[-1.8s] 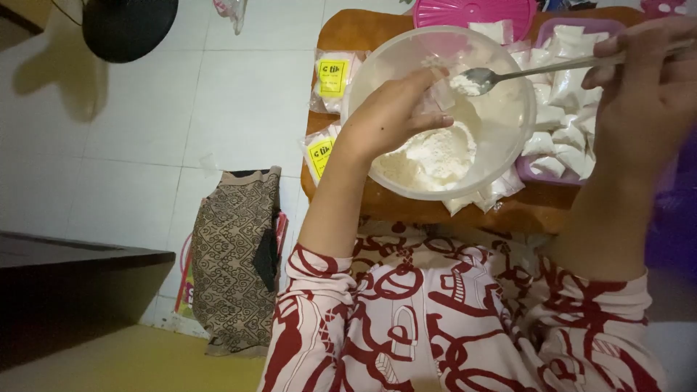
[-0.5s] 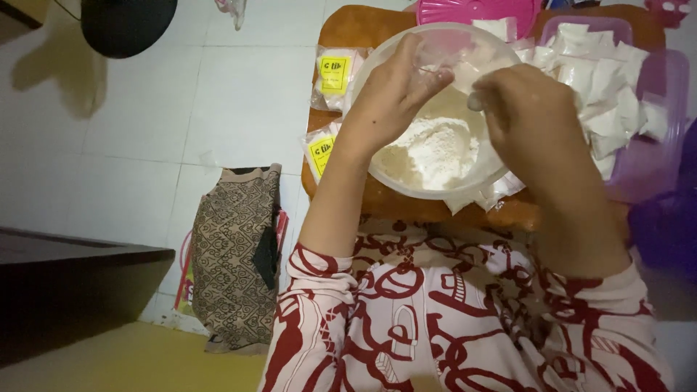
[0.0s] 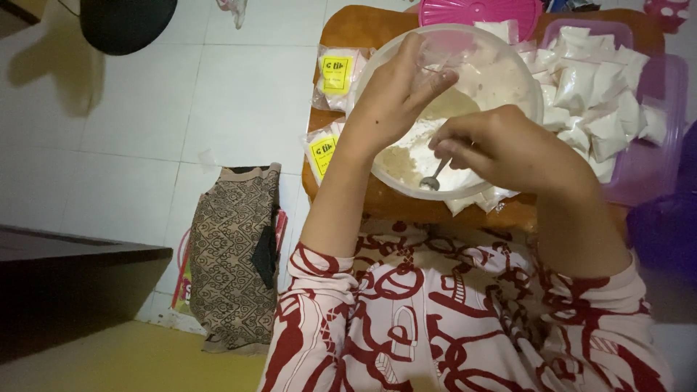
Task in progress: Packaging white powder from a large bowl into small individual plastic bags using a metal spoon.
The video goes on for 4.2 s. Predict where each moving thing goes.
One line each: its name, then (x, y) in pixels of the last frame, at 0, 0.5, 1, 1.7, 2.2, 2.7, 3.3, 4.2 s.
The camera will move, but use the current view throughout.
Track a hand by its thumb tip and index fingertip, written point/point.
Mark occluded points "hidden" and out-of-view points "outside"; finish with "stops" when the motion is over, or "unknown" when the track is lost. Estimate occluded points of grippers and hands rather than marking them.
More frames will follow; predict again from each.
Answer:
long metal spoon: (444, 161) (520, 104) (582, 72) (576, 71) (517, 102) (537, 69) (436, 131) (552, 65)
small clear zip bag: (431, 74) (430, 73) (435, 80) (443, 92) (439, 82) (426, 67) (430, 72) (429, 73)
left hand: (453, 74)/(437, 48) (452, 73)/(435, 49) (457, 94)/(435, 59) (458, 122)/(450, 67) (459, 105)/(448, 65) (450, 71)/(435, 48) (453, 87)/(430, 45) (457, 92)/(434, 49)
right hand: (442, 154)/(438, 151) (561, 63)/(558, 66) (678, 40)/(665, 41) (660, 41)/(653, 40) (540, 109)/(543, 116) (570, 69)/(559, 58) (451, 128)/(438, 123) (599, 30)/(593, 28)

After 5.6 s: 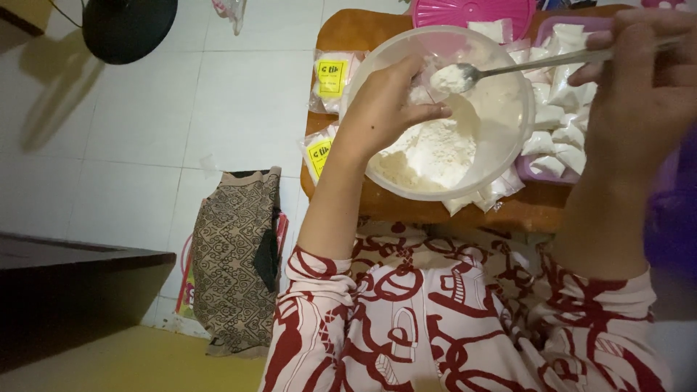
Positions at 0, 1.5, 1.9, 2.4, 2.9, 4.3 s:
long metal spoon: (555, 61) (579, 59) (455, 99) (432, 144) (504, 94) (560, 75)
small clear zip bag: (427, 87) (417, 73) (418, 71) (419, 70) (419, 71) (423, 86)
left hand: (449, 116)/(425, 82) (441, 80)/(428, 43) (448, 82)/(422, 55) (447, 79)/(424, 52) (448, 81)/(423, 50) (452, 99)/(427, 48)
right hand: (637, 23)/(641, 25) (658, 85)/(638, 78) (465, 83)/(456, 74) (434, 117)/(433, 130) (543, 48)/(529, 45) (622, 40)/(614, 44)

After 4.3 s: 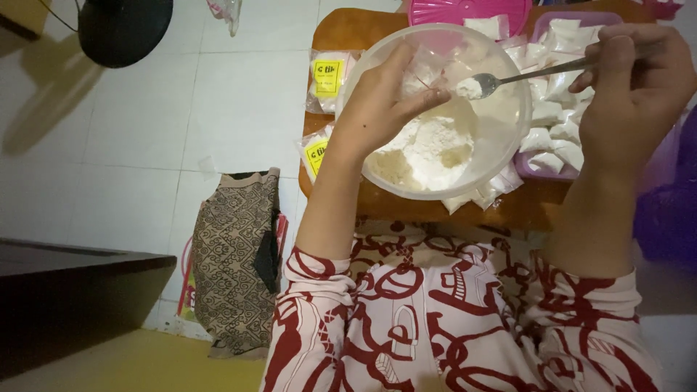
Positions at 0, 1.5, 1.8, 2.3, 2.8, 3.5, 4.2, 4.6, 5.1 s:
long metal spoon: (558, 69) (505, 105) (509, 86) (497, 99) (453, 152) (473, 112) (555, 69) (560, 67) (568, 59)
small clear zip bag: (420, 83) (426, 87) (425, 82) (414, 70) (415, 70) (416, 72) (421, 82) stops
left hand: (449, 95)/(424, 44) (449, 109)/(430, 61) (448, 98)/(444, 65) (439, 74)/(421, 54) (443, 74)/(422, 56) (445, 81)/(425, 54) (441, 100)/(418, 56) (442, 101)/(420, 54) (443, 109)/(424, 75)
right hand: (620, 33)/(611, 37) (501, 109)/(503, 106) (553, 115)/(553, 115) (509, 74)/(499, 69) (451, 134)/(441, 132) (495, 77)/(484, 72) (618, 43)/(615, 36) (633, 40)/(629, 38) (666, 35)/(658, 26)

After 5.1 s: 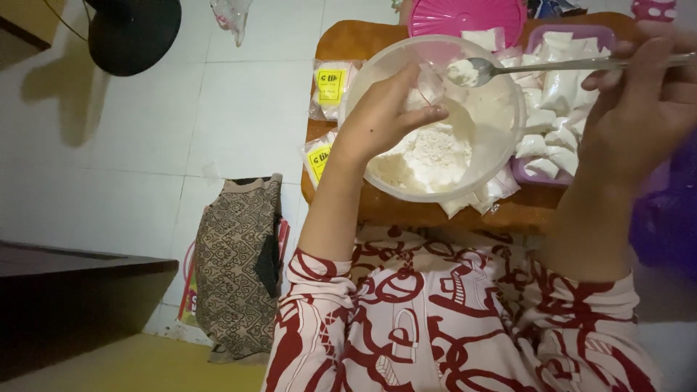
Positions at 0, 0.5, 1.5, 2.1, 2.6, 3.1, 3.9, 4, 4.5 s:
long metal spoon: (566, 65) (508, 101) (521, 115) (460, 99) (420, 120) (505, 61) (541, 58) (548, 55) (538, 48)
small clear zip bag: (424, 91) (428, 100) (420, 96) (405, 78) (400, 82) (402, 81) (409, 92) (411, 91) (410, 98)
left hand: (444, 114)/(425, 81) (447, 126)/(434, 83) (439, 116)/(433, 82) (432, 87)/(410, 61) (427, 94)/(410, 59) (431, 94)/(409, 65) (431, 111)/(410, 88) (434, 111)/(410, 89) (433, 117)/(415, 86)
right hand: (661, 43)/(653, 35) (526, 91)/(517, 110) (562, 128)/(570, 114) (468, 84)/(461, 79) (416, 98)/(414, 99) (543, 22)/(538, 30) (603, 13)/(591, 18) (613, 10)/(599, 16) (617, 3)/(606, 7)

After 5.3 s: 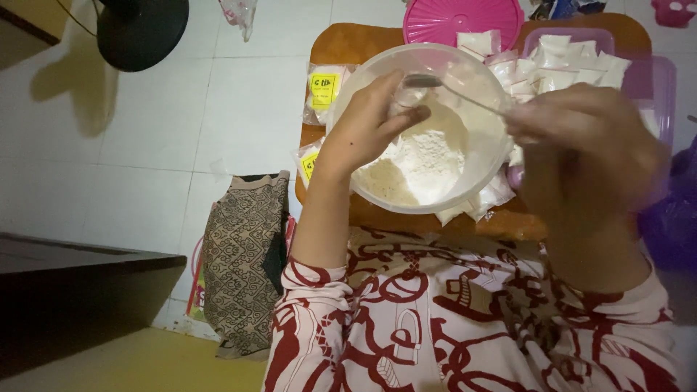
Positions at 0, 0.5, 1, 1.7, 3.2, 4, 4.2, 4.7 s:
long metal spoon: (495, 111) (470, 92) (410, 118) (417, 104) (538, 73) (508, 82) (455, 118) (510, 110)
small clear zip bag: (405, 98) (390, 94) (382, 101) (381, 105) (392, 113) (400, 111) (398, 112) (387, 103)
left hand: (427, 113)/(424, 86) (410, 105)/(404, 86) (402, 106)/(392, 89) (410, 112)/(390, 91) (418, 127)/(393, 102) (423, 130)/(400, 94) (425, 129)/(396, 104) (407, 110)/(394, 89)
right hand: (523, 115)/(524, 115) (478, 76)/(471, 74) (404, 112)/(406, 112) (419, 76)/(416, 91) (594, 33)/(586, 42) (564, 56)/(549, 55) (478, 115)/(466, 120) (583, 172)/(572, 151)

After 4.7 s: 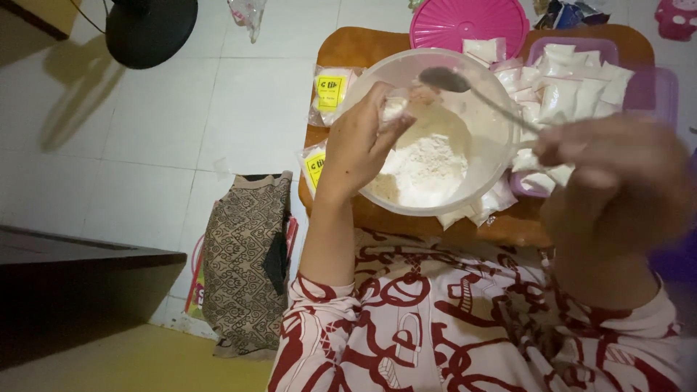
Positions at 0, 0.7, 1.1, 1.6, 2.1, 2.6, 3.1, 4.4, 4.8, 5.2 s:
long metal spoon: (517, 120) (428, 165) (433, 141) (526, 94) (539, 85) (550, 70) (457, 124) hidden hidden hidden
small clear zip bag: (393, 109) (392, 112) (389, 111) (392, 113) (395, 115) (403, 117) (401, 118) (399, 110) (399, 110) (409, 108)
left hand: (413, 116)/(400, 95) (417, 120)/(393, 101) (416, 116)/(393, 105) (415, 119)/(395, 104) (419, 124)/(395, 106) (423, 131)/(399, 105) (428, 133)/(397, 108) (419, 123)/(395, 112) (416, 118)/(391, 105) (424, 120)/(394, 108)
right hand: (590, 182)/(578, 161) (420, 150)/(421, 157) (437, 110)/(434, 119) (579, 57)/(570, 64) (589, 48)/(577, 58) (641, 31)/(624, 36) (469, 121)/(467, 118) (466, 132)/(469, 141) (413, 124)/(419, 117) (415, 116)/(419, 117)

